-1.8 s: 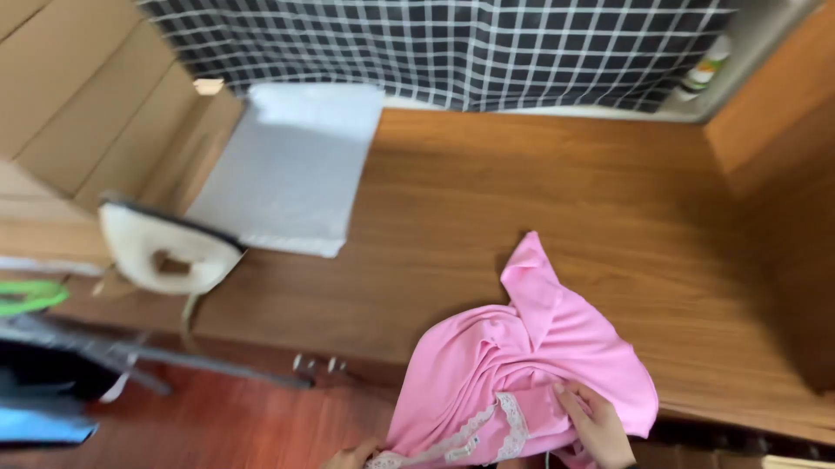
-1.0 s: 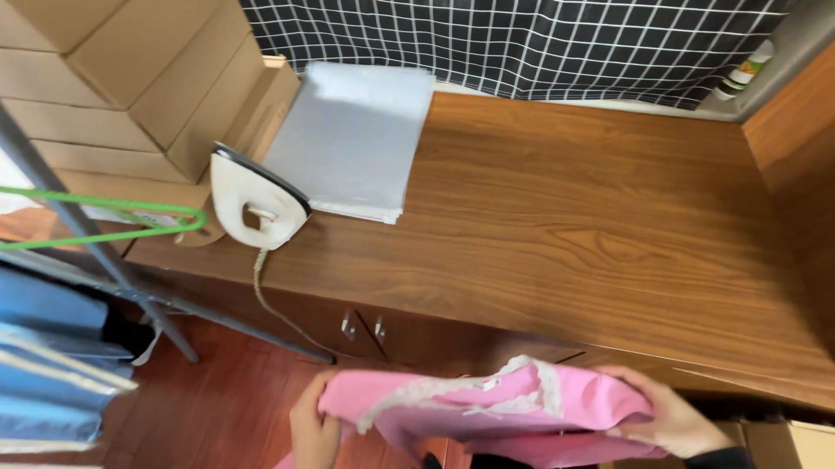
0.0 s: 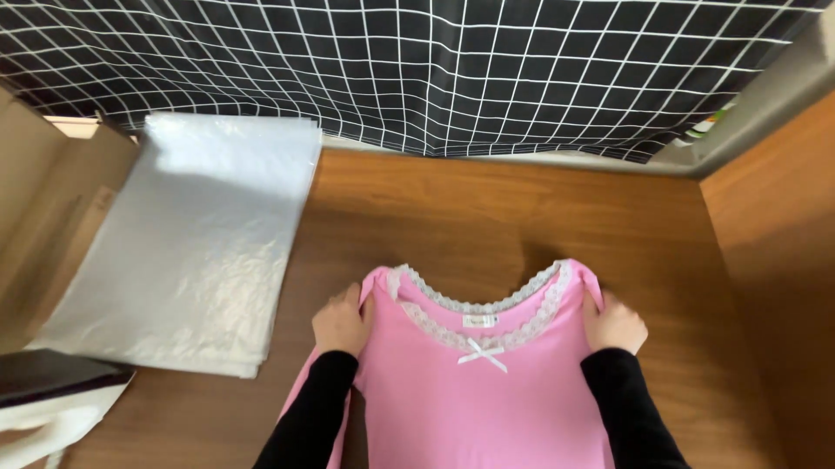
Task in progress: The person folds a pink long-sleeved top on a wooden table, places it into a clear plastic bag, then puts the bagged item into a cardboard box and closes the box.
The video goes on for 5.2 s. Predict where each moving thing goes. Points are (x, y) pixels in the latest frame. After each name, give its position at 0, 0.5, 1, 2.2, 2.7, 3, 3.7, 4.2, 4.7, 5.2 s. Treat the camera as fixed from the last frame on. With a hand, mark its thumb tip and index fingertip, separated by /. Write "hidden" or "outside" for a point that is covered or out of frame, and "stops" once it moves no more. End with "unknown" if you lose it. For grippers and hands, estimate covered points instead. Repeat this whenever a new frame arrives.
pink long-sleeved top: (478, 397) (478, 322) (475, 303) (485, 330) (485, 337) (487, 358) (481, 324) (477, 321) (476, 318) (468, 318)
left hand: (372, 298)/(359, 293) (381, 208)/(367, 210) (381, 196)/(366, 199) (332, 387)/(321, 359) (249, 398)/(246, 412) (357, 293)/(356, 281) (408, 295)/(406, 292) (389, 242)/(387, 237) (388, 245)/(384, 239) (385, 255)/(362, 255)
right hand: (585, 295)/(597, 305) (570, 215)/(584, 230) (563, 197)/(575, 211) (556, 396)/(554, 368) (508, 405)/(496, 383) (506, 406)/(499, 381) (538, 413)/(548, 375) (575, 432)/(574, 396) (607, 466)/(605, 431) outside/(634, 459)

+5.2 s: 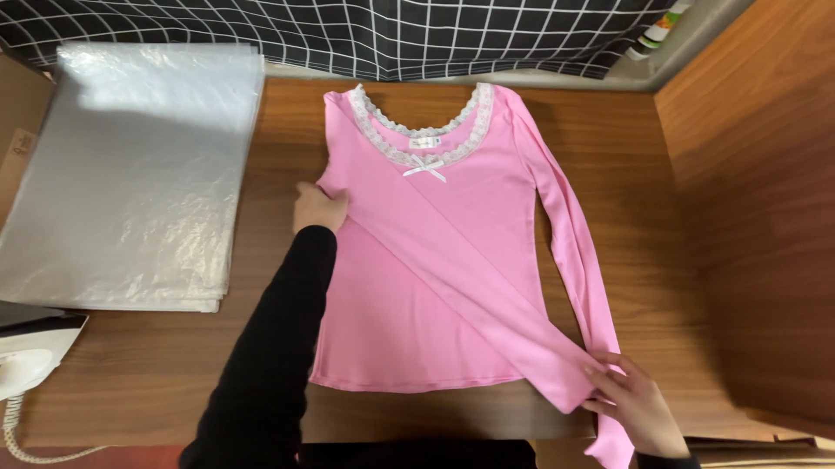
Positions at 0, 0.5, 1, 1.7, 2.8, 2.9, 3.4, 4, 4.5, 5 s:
pink long-sleeved top: (431, 248) (427, 248) (431, 249) (439, 233) (427, 255) (428, 253) (427, 260) (429, 254) stops
left hand: (344, 192)/(321, 194) (480, 308)/(478, 265) (482, 337)/(489, 301) (372, 167)/(337, 135) (436, 320)/(434, 283) (445, 339)/(440, 290) (515, 347)/(516, 328) (442, 287)/(425, 278) (460, 319)/(454, 284) (451, 317)/(437, 276)
right hand: (586, 372)/(588, 361) (579, 375)/(584, 369) (585, 357)/(597, 347) (410, 272)/(406, 240) (568, 373)/(583, 356) (573, 376)/(579, 355) (511, 316)/(491, 287) (470, 265)/(469, 243) (435, 333)/(429, 304) (506, 333)/(513, 295)

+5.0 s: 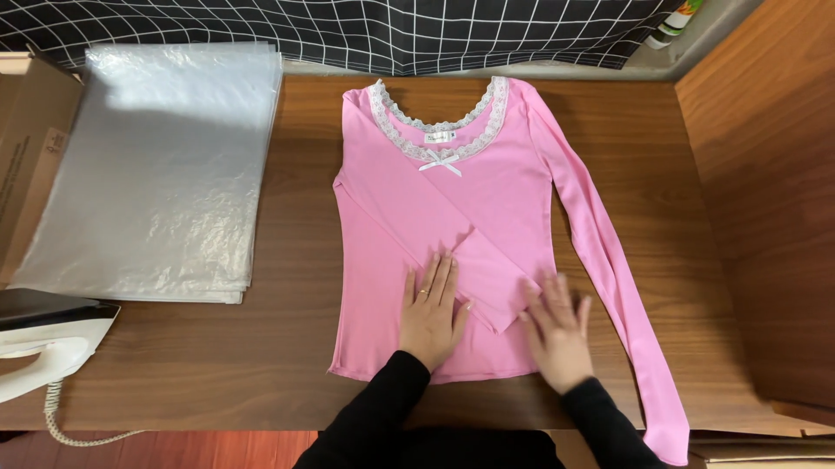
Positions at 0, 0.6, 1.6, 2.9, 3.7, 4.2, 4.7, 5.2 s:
pink long-sleeved top: (446, 237) (447, 241) (459, 243) (500, 233) (507, 246) (478, 257) stops
left hand: (470, 301)/(456, 260) (478, 309)/(460, 266) (394, 327)/(389, 314) (370, 388)/(364, 394) (355, 337)/(370, 335) (278, 283)/(289, 276) (273, 295)/(282, 291) (279, 285)/(284, 301)
right hand: (525, 318)/(532, 279) (651, 290)/(656, 288) (547, 176)/(535, 161) (608, 185)/(610, 190) (576, 188)/(597, 201) (605, 223)/(619, 222) (611, 191)/(619, 187) (595, 211)/(600, 192)

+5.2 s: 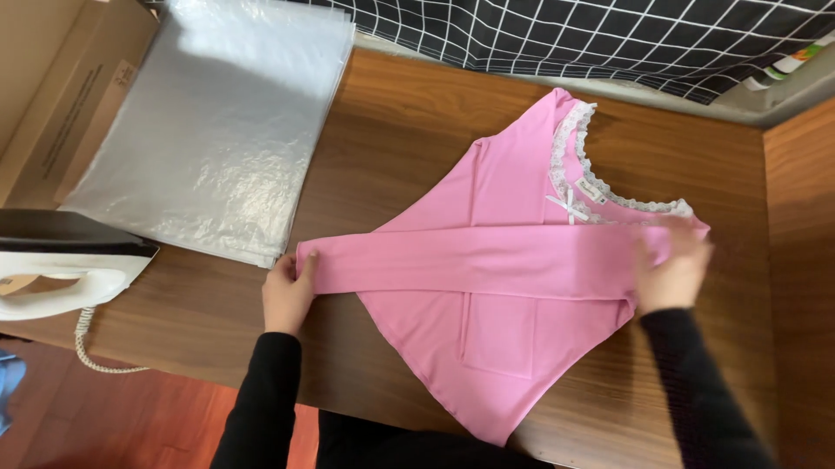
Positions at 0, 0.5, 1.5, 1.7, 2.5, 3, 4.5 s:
pink long-sleeved top: (515, 264) (521, 269) (526, 268) (521, 269) (526, 264) (527, 263) (535, 263)
left hand: (314, 252)/(314, 268) (320, 244)/(313, 256) (318, 243)/(313, 253) (314, 242)/(311, 251) (478, 245)/(466, 242) (447, 259)/(453, 239) (482, 342)/(474, 302)
right hand: (647, 243)/(656, 225) (607, 290)/(620, 271) (441, 279)/(447, 242) (540, 277)/(559, 251) (602, 311)/(619, 293) (564, 293)/(578, 276) (615, 240)/(625, 212)

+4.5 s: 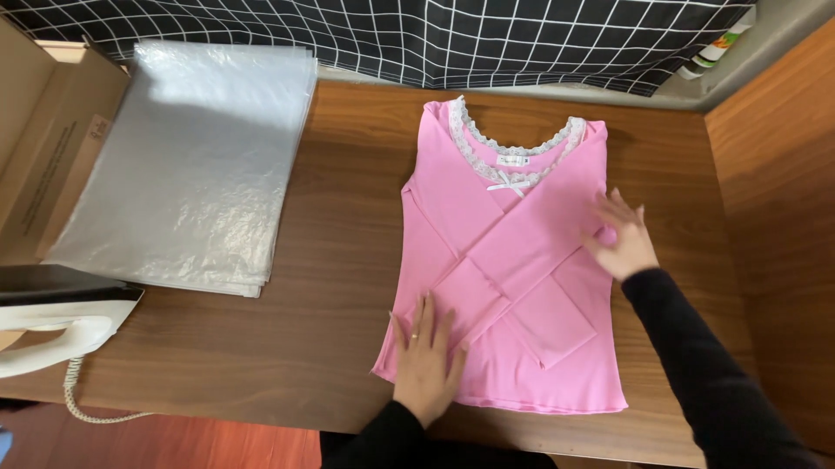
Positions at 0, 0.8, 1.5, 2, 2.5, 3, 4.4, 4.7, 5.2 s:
pink long-sleeved top: (506, 261) (510, 243) (505, 251) (504, 263) (499, 328) (496, 303) (493, 283) stops
left hand: (465, 343)/(453, 306) (470, 283)/(463, 241) (425, 393)/(458, 338) (424, 350)/(454, 338) (441, 295)/(422, 277) (431, 226)/(417, 216) (378, 339)/(378, 328) (440, 248)/(439, 241) (441, 234)/(433, 198)
right hand: (579, 230)/(585, 203) (565, 158)/(591, 131) (558, 399)/(562, 347) (599, 377)/(550, 345) (606, 349)/(629, 359) (589, 252)/(583, 251) (599, 359)/(599, 350) (587, 272)/(585, 251) (542, 221)/(549, 195)

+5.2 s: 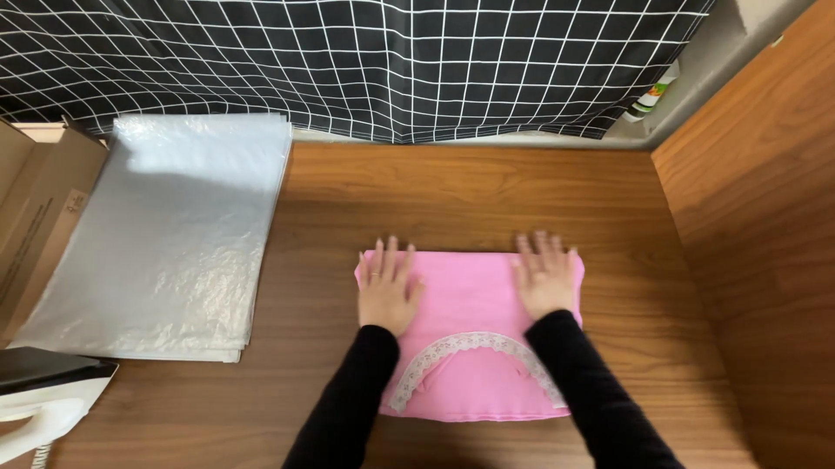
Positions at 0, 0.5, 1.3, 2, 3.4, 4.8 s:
pink long-sleeved top: (470, 332) (470, 332) (465, 337) (497, 311) (495, 383) (501, 371)
left hand: (420, 280)/(410, 246) (468, 322)/(465, 285) (412, 338)/(394, 302) (413, 424)/(438, 394) (439, 315)/(444, 296) (491, 374)/(497, 332)
right hand: (516, 260)/(521, 235) (467, 306)/(471, 273) (531, 364)/(528, 326) (509, 389)/(497, 355) (567, 361)/(568, 342) (473, 372)/(477, 335)

